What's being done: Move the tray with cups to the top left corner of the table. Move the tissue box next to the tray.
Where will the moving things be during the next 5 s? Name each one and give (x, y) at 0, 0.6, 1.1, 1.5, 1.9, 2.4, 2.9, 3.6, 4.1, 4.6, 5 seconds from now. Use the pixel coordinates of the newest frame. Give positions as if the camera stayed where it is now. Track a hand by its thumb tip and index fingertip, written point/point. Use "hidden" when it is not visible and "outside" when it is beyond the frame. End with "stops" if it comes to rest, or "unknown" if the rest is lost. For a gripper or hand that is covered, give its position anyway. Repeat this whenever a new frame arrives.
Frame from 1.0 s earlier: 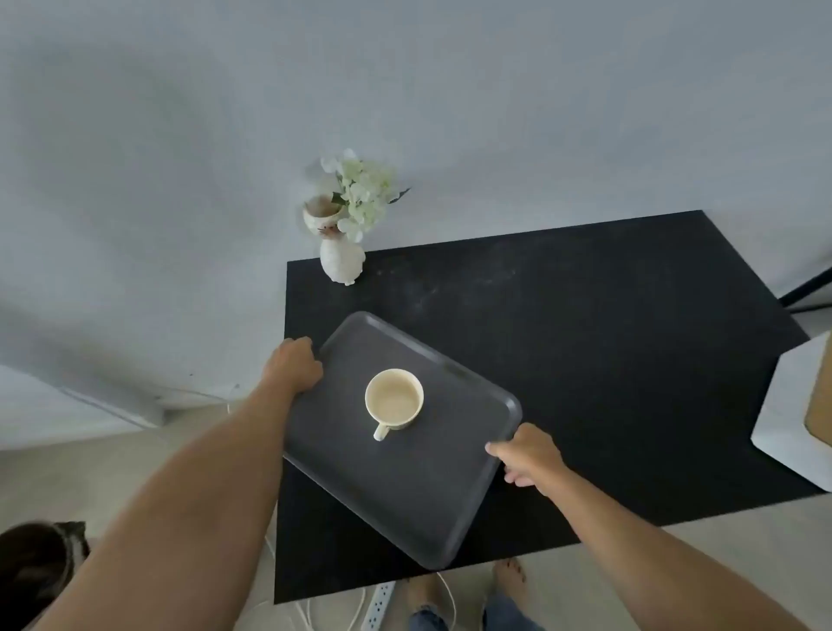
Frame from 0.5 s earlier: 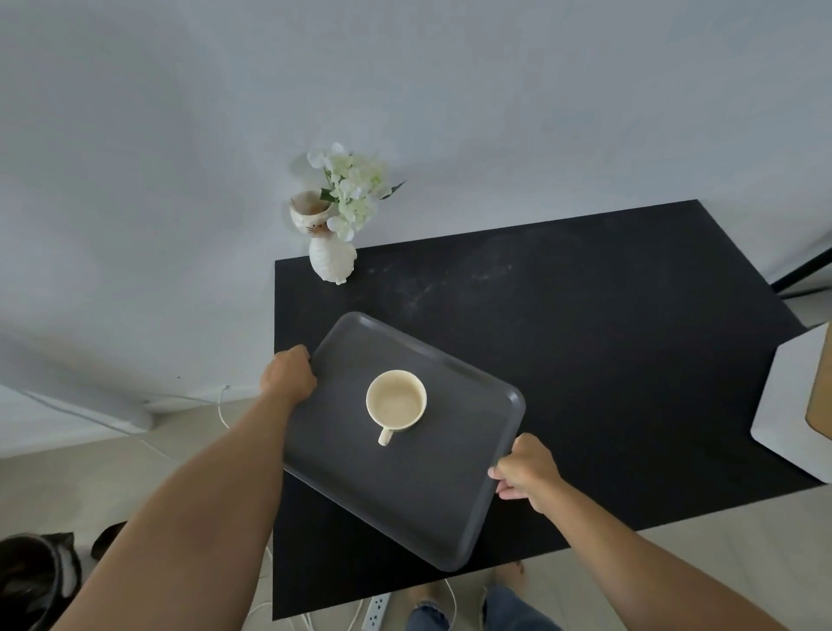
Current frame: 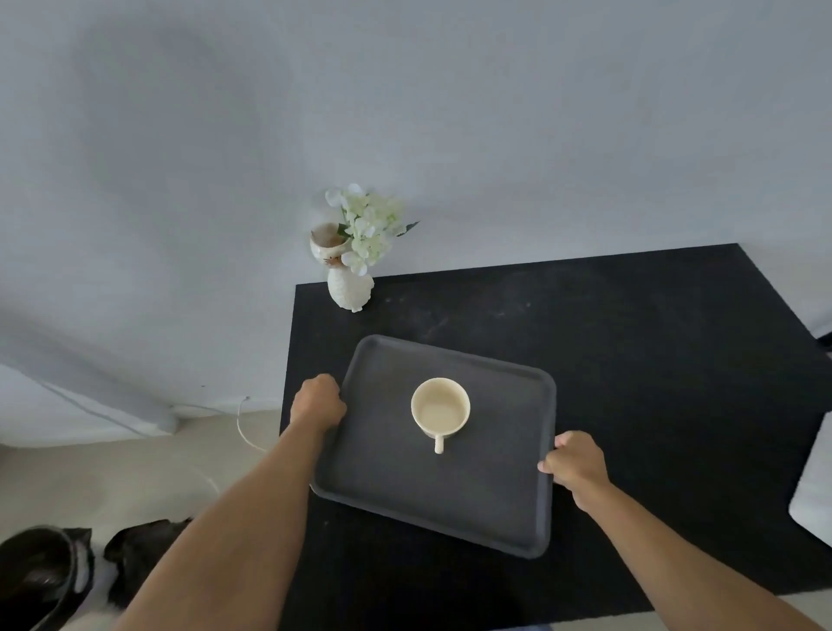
dark gray tray: (439, 440) (491, 373) (486, 339) (482, 327) (478, 325) stops
cream cup: (441, 409) (485, 347) (480, 315) (476, 304) stops
white tissue box with wooden lid: outside outside outside outside outside outside outside outside outside (823, 467) (786, 448)
left hand: (331, 406)/(333, 406) (388, 375)/(386, 378) (387, 344)/(388, 343) (385, 335)/(385, 330) (382, 331)/(381, 330) (393, 325)/(382, 330) (448, 339)/(422, 342) (708, 454)/(647, 440) outside/(798, 498) outside outside/(783, 471)
right hand: (544, 469)/(557, 443) (588, 366)/(583, 357) (576, 329)/(573, 324) (572, 321)/(571, 313) (566, 317)/(568, 310) (556, 319)/(565, 311) (608, 327)/(617, 307) outside outside outside outside

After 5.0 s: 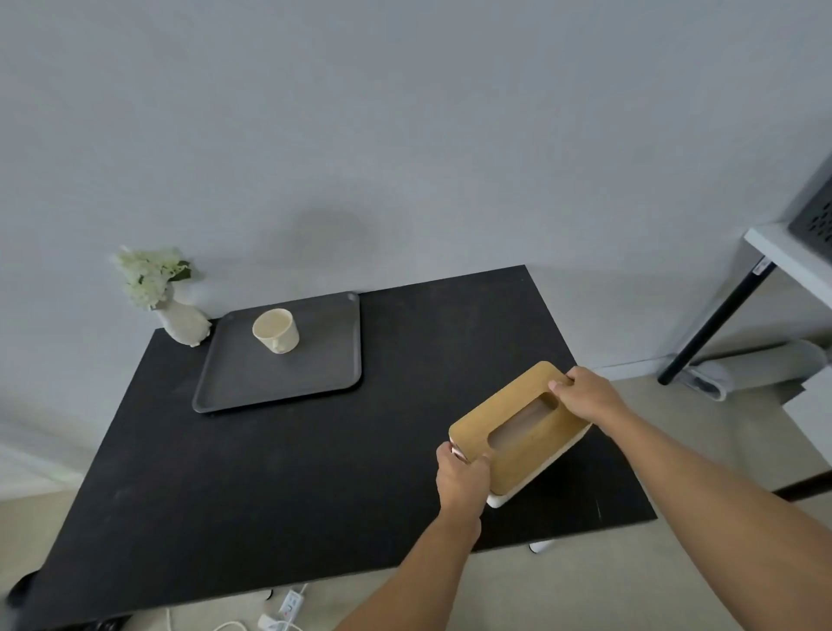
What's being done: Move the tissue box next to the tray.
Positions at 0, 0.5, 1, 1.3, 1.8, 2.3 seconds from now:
white tissue box with wooden lid: (520, 433) (434, 374) (400, 320) (398, 293) (393, 273) (391, 270)
left hand: (485, 456)/(451, 442) (390, 389)/(397, 373) (357, 336)/(371, 325) (355, 312)/(370, 299) (351, 291)/(365, 279) (350, 286)/(363, 278)
right hand: (551, 380)/(563, 378) (478, 348)/(488, 346) (443, 307)/(452, 301) (437, 282)/(444, 277) (429, 266)/(436, 262) (426, 263)/(433, 260)

